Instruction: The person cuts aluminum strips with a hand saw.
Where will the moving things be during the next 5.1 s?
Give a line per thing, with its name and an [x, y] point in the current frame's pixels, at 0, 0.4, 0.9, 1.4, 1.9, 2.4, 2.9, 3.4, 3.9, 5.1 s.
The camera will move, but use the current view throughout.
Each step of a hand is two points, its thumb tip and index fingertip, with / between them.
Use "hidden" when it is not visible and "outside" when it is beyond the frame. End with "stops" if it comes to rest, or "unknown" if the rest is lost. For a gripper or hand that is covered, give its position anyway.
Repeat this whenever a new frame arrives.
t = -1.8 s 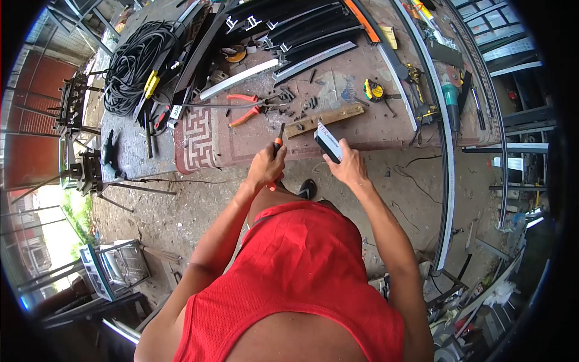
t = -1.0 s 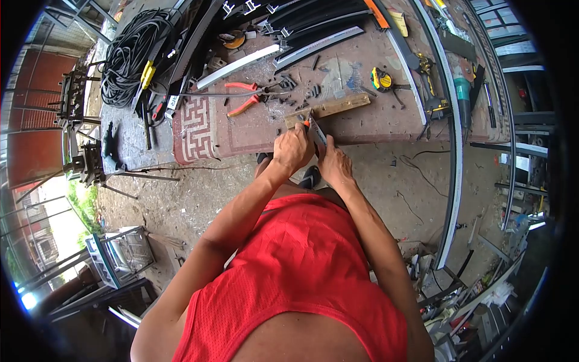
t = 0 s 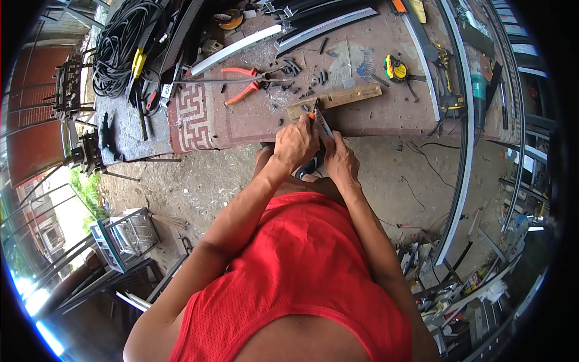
orange and black utility knife: [309, 120] [310, 122] [269, 122] [285, 126] [303, 132] [252, 83] [350, 32] [432, 41] [420, 54] [400, 97]
black aluminum profile with white film: [326, 132] [326, 131] [376, 143] [374, 140] [357, 157] [372, 168] [370, 123] [371, 130] [369, 127] [357, 141]
left hand: [315, 128]/[305, 126] [316, 131]/[306, 130] [278, 127]/[267, 124] [306, 112]/[306, 115] [329, 126]/[325, 136] [268, 88]/[256, 86] [401, 50]/[389, 52] [454, 71]/[444, 66] [434, 80]/[428, 78] [399, 112]/[396, 101]
right hand: [328, 140]/[332, 136] [329, 139]/[331, 134] [380, 127]/[380, 120] [425, 168]/[417, 155] [334, 165]/[359, 123] [333, 143]/[357, 128] [417, 99]/[364, 97] [437, 113]/[403, 91] [436, 110]/[413, 85] [428, 116]/[424, 99]

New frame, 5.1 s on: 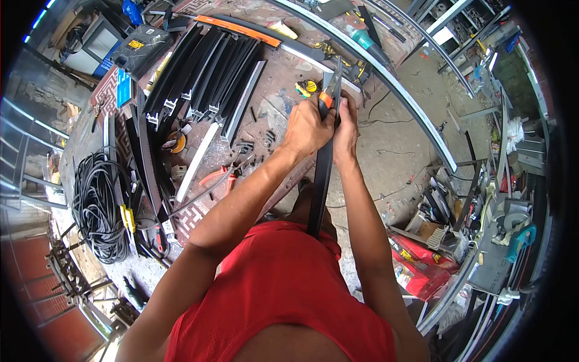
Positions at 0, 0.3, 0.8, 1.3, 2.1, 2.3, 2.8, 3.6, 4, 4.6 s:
orange and black utility knife: [324, 105] [311, 100] [325, 169] [319, 181] [312, 171] [315, 175] [311, 176] [243, 180] [235, 172] [266, 183]
black aluminum profile with white film: [325, 152] [329, 149] [346, 151] [337, 152] [324, 149] [330, 151] [331, 148] [340, 177] [334, 172] [335, 165]
left hand: [331, 113]/[324, 110] [332, 103]/[330, 111] [342, 190]/[335, 173] [330, 195]/[323, 180] [325, 186]/[318, 170] [326, 189]/[321, 175] [328, 190]/[327, 175] [257, 176]/[243, 175] [243, 168]/[235, 173] [272, 183]/[266, 184]
right hand: [347, 99]/[337, 92] [351, 98]/[346, 90] [373, 96]/[369, 98] [351, 132]/[357, 142] [331, 162]/[336, 170] [340, 141]/[346, 147] [344, 129]/[345, 133] [302, 178]/[315, 165] [298, 180]/[305, 162] [295, 179]/[299, 157]

